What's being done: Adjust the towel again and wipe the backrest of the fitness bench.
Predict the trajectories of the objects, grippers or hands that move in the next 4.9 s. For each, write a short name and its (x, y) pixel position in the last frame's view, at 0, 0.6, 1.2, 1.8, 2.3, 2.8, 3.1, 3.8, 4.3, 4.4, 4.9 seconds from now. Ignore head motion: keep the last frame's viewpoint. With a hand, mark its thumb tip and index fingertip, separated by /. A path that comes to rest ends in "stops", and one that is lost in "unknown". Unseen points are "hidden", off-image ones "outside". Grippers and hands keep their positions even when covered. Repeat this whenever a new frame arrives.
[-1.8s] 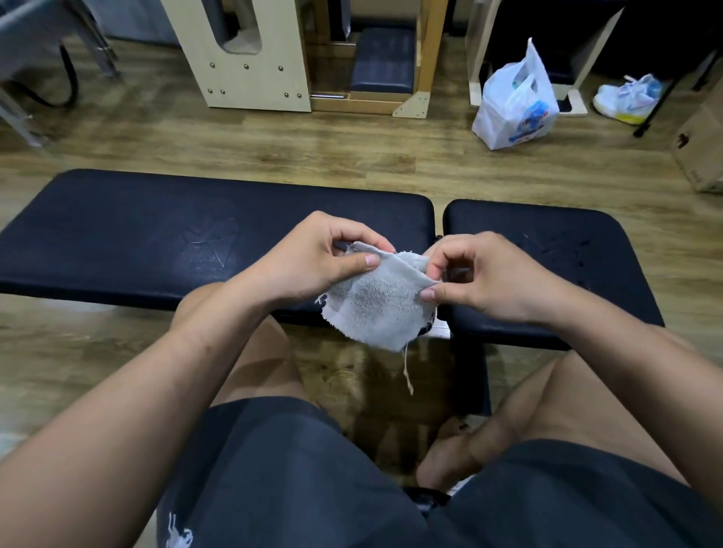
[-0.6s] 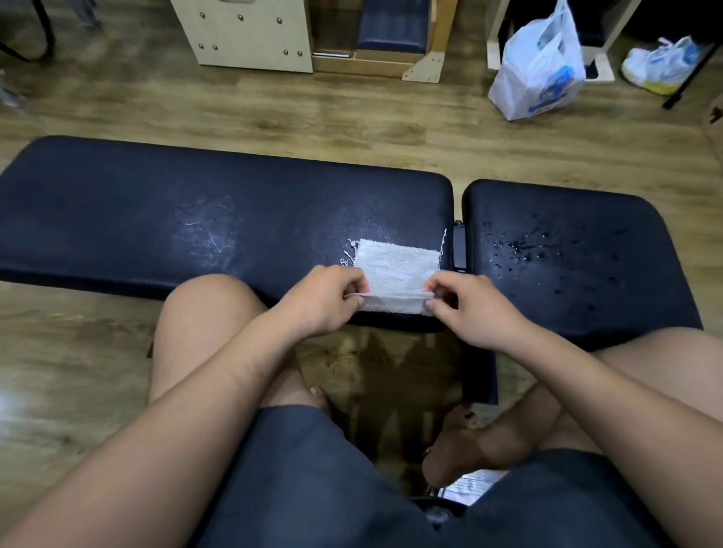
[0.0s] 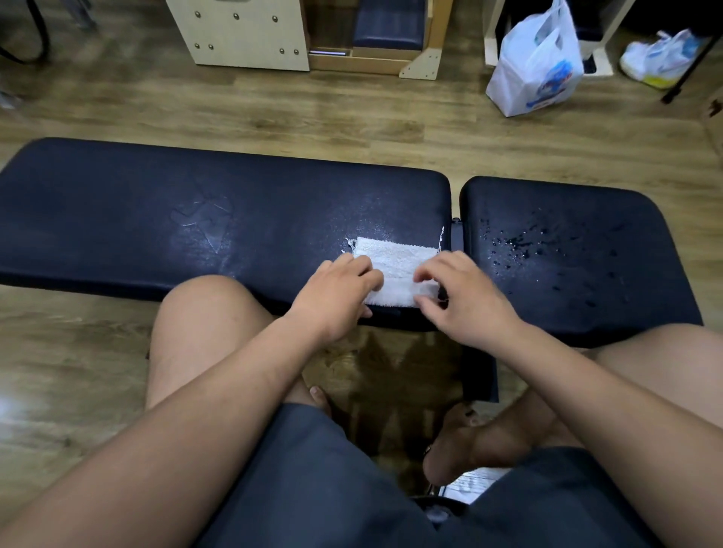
small white towel: (398, 273) (401, 276) (402, 269) (385, 271) (400, 280) (390, 270) (388, 267) (394, 276) (480, 311) (525, 308) (641, 309)
left hand: (373, 303)/(379, 281) (362, 265)/(366, 258) (365, 287)/(371, 278) (383, 314)/(392, 275) (407, 298)/(388, 302) (389, 274)/(384, 276) (397, 280)/(393, 273) (399, 269)/(364, 264) (490, 316)/(481, 304) (511, 317)/(507, 291) (423, 322)/(436, 263)
right hand: (418, 300)/(418, 284) (431, 275)/(430, 266) (426, 283)/(419, 268) (421, 320)/(412, 302) (410, 266)/(400, 265) (406, 283)/(408, 268) (405, 270)/(409, 273) (391, 271)/(396, 253) (466, 329)/(473, 307) (509, 315)/(513, 305) (621, 318)/(633, 318)

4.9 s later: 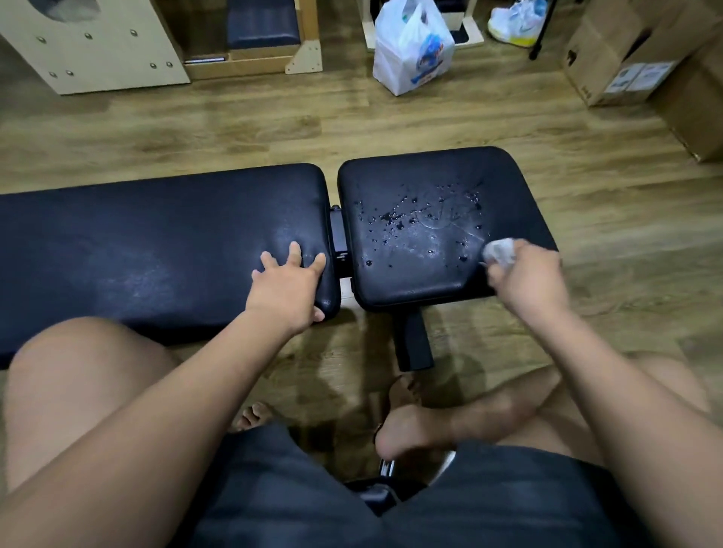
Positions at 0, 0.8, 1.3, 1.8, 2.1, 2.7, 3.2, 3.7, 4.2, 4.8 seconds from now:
small white towel: (499, 253) (489, 251) (554, 244) (344, 260) (577, 237) (472, 227) (341, 234) (434, 215) (538, 218) (460, 217)
left hand: (317, 315)/(318, 254) (315, 312)/(318, 251) (322, 307)/(321, 250) (322, 310)/(321, 251) (322, 309)/(321, 250) (320, 311)/(321, 249) (316, 318)/(320, 252) (316, 316)/(319, 252) (319, 312)/(318, 250) (330, 303)/(307, 231)
right hand: (484, 265)/(497, 262) (472, 266)/(478, 259) (549, 255)/(559, 263) (357, 266)/(361, 259) (570, 246)/(582, 258) (476, 237)/(482, 246) (359, 241)/(362, 240) (443, 230)/(445, 222) (533, 225)/(544, 237) (479, 229)/(483, 235)

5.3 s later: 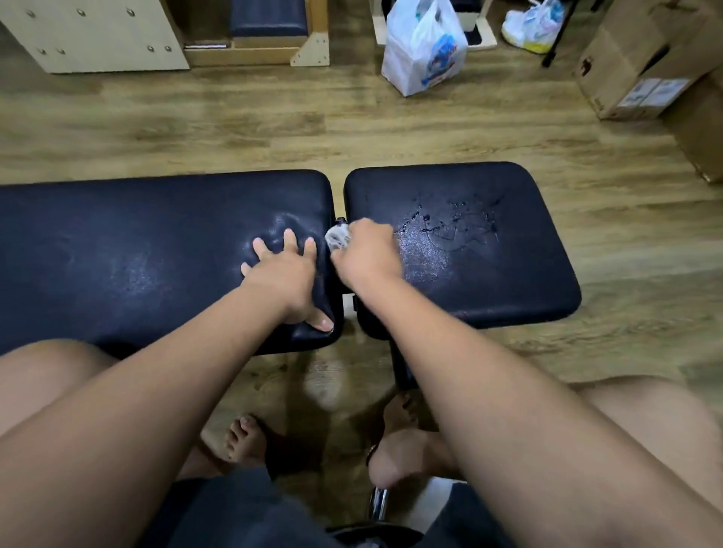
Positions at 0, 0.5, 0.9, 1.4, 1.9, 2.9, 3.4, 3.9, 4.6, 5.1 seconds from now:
small white towel: (338, 237) (496, 221) (463, 216) (358, 207) (447, 188) (427, 170) (335, 169) (519, 172) (352, 169) (394, 273)
right hand: (342, 248)/(348, 242) (476, 235)/(482, 232) (488, 229)/(492, 231) (363, 220)/(364, 218) (435, 206)/(443, 201) (446, 178)/(453, 179) (341, 174)/(349, 172) (522, 184)/(520, 187) (360, 177)/(362, 173) (394, 262)/(400, 258)

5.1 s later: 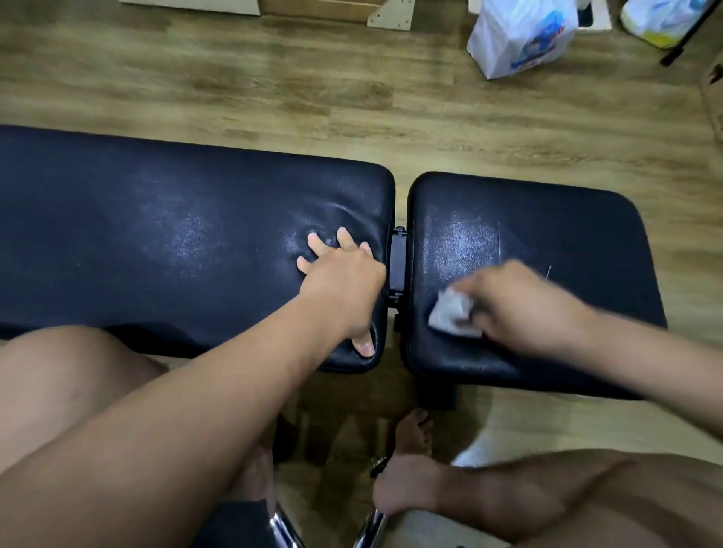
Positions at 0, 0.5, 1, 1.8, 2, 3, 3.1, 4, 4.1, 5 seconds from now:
small white towel: (454, 313) (483, 365) (490, 223) (558, 384) (589, 244) outside (643, 359) (386, 290) (454, 290) (608, 209)
right hand: (458, 301)/(465, 295) (522, 382)/(498, 372) (521, 250)/(504, 250) (600, 383)/(579, 381) (607, 240)/(611, 235) (712, 396)/(708, 394) (641, 383)/(640, 370) (412, 310)/(402, 293) (454, 314)/(441, 304) (613, 225)/(622, 242)

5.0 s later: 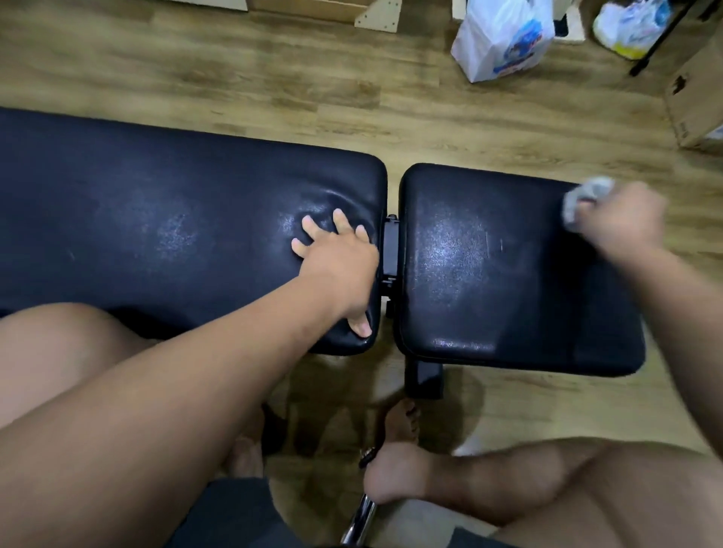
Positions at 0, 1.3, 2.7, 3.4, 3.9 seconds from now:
small white towel: (585, 199) (406, 266) (445, 218) (659, 346) (592, 306)
right hand: (590, 212)/(598, 230) (412, 273)/(420, 272) (455, 229)/(459, 223) (638, 350)/(637, 357) (581, 317)/(585, 328)

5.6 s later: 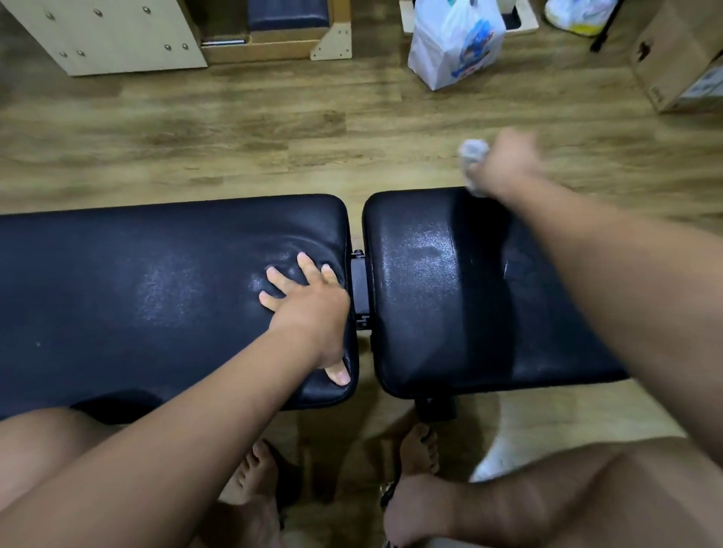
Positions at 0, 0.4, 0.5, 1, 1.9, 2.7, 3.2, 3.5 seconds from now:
small white towel: (473, 162) (408, 179) (393, 183) (585, 176) (702, 383) (563, 280) (591, 196) (373, 209)

